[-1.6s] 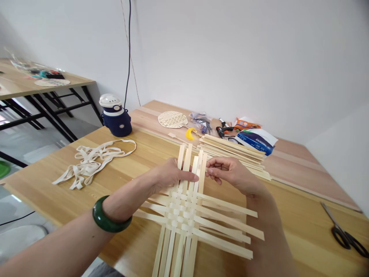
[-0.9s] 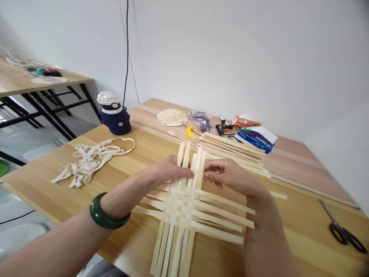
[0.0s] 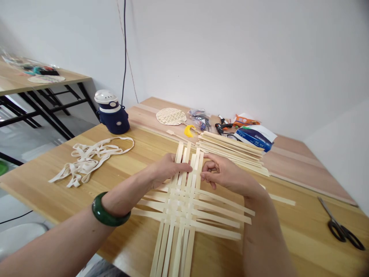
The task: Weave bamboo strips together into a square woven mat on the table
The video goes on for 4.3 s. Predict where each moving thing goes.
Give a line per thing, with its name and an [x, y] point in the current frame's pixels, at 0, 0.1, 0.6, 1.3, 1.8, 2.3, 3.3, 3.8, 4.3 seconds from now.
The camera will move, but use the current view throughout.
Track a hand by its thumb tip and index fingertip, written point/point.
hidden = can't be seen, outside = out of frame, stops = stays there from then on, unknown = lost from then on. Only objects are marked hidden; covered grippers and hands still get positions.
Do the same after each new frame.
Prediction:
single bamboo strip: [238, 185] [237, 185] [223, 175] [223, 177] [235, 183] [236, 184] [239, 187] [242, 189] [245, 190]
left hand: [194, 170]/[192, 171] [194, 169]/[191, 171] [198, 168]/[194, 168] [199, 163]/[195, 168] [190, 169]/[193, 165] [192, 168]/[190, 166] [186, 166]/[189, 157] [187, 166]/[191, 151] [190, 167]/[192, 153]
right hand: [201, 176]/[194, 162] [204, 175]/[198, 162] [213, 173]/[219, 184] [209, 174]/[214, 185] [207, 175]/[211, 187] [207, 176]/[207, 185] [206, 173]/[206, 183] [207, 174]/[210, 183] [207, 174]/[211, 184]

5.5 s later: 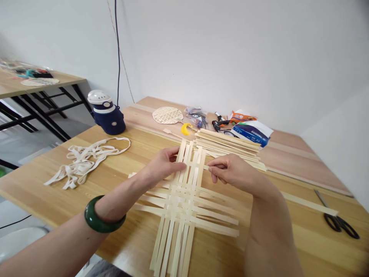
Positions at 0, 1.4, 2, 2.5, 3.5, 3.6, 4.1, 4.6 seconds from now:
partly woven bamboo mat: [181, 204] [172, 210] [175, 209] [170, 213] [164, 215] [161, 215] [162, 214] [160, 212]
single bamboo strip: [249, 182] [230, 179] [218, 170] [222, 177] [224, 180] [223, 180] [221, 179] [220, 179]
left hand: [189, 169]/[195, 154] [187, 157]/[185, 163] [185, 159]/[184, 162] [184, 161]/[183, 163] [178, 167]/[177, 166] [177, 167]/[175, 166] [175, 166]/[176, 165] [173, 165]/[172, 163]
right hand: [210, 170]/[216, 182] [202, 174]/[202, 177] [201, 167]/[205, 175] [198, 175]/[195, 180] [195, 175]/[199, 182] stops

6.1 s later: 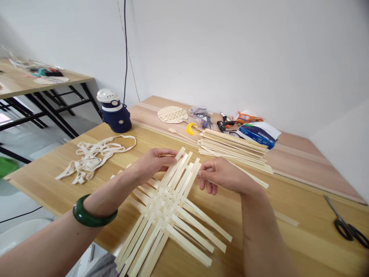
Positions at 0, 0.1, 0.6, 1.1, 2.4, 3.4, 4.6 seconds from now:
partly woven bamboo mat: [161, 209] [160, 209] [160, 204] [163, 224] [163, 218] [165, 222] [189, 186]
single bamboo strip: [227, 189] [225, 190] [215, 180] [209, 197] [184, 207] [183, 201] [199, 172]
left hand: [182, 161]/[182, 158] [181, 160]/[182, 158] [181, 157]/[179, 155] [177, 187]/[186, 180] [163, 253]/[174, 211] [163, 256]/[173, 212] [183, 190]/[185, 173]
right hand: [196, 175]/[202, 183] [193, 175]/[199, 183] [210, 180]/[213, 186] [217, 205]/[220, 214] [193, 200]/[192, 208] [190, 208]/[194, 217] [197, 204]/[196, 189]

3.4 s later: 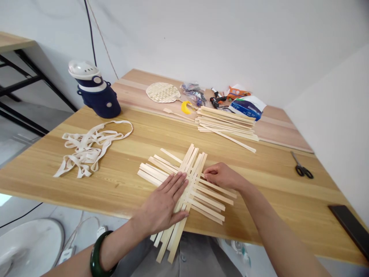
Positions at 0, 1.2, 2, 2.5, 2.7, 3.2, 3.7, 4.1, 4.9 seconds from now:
partly woven bamboo mat: [184, 191] [197, 160] [194, 156] stops
single bamboo strip: [197, 172] [204, 148] [201, 143] [200, 143] [199, 143] [197, 143] stops
left hand: [189, 213]/[190, 183] [193, 165]/[192, 150] [192, 151]/[191, 143] [194, 155]/[194, 143] [195, 158]/[195, 142] [195, 161]/[194, 144] [194, 162]/[194, 144] [193, 162]/[194, 144] [197, 162]/[193, 135]
right hand: [204, 177]/[208, 183] [207, 173]/[204, 162] [211, 152]/[207, 147] [202, 150]/[201, 147] [202, 149]/[202, 146] [201, 150]/[199, 146] [198, 150]/[199, 146] [199, 150]/[198, 146] [203, 149]/[203, 139]

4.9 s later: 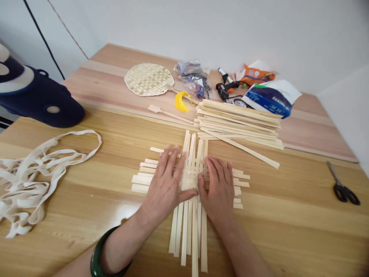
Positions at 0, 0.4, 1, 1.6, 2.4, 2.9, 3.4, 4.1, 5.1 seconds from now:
single bamboo strip: [196, 160] [195, 161] [196, 163] [196, 164] [195, 165] [195, 165] [196, 166] stops
left hand: [195, 190]/[189, 154] [196, 191]/[188, 156] [195, 190]/[192, 160] [194, 190]/[189, 156] [193, 190]/[186, 161] [193, 188]/[186, 161] [193, 190]/[187, 162] [195, 189]/[189, 163] [195, 191]/[186, 166]
right hand: [204, 175]/[205, 159] [203, 174]/[204, 160] [202, 174]/[203, 161] [204, 175]/[204, 161] [200, 174]/[201, 163] [201, 174]/[201, 164] [201, 174]/[201, 165] [209, 176]/[206, 170] [212, 175]/[209, 170]

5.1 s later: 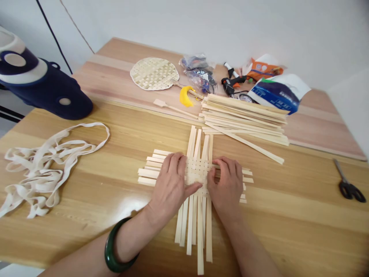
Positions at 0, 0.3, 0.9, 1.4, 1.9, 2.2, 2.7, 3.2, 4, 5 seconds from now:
right hand: [215, 168]/[212, 163] [217, 169]/[214, 161] [226, 167]/[221, 160] [217, 162]/[217, 166] [216, 162]/[215, 166] [218, 161]/[219, 167] [217, 161]/[221, 166] [216, 159]/[216, 161] [215, 165]/[211, 162] [215, 166]/[211, 162]

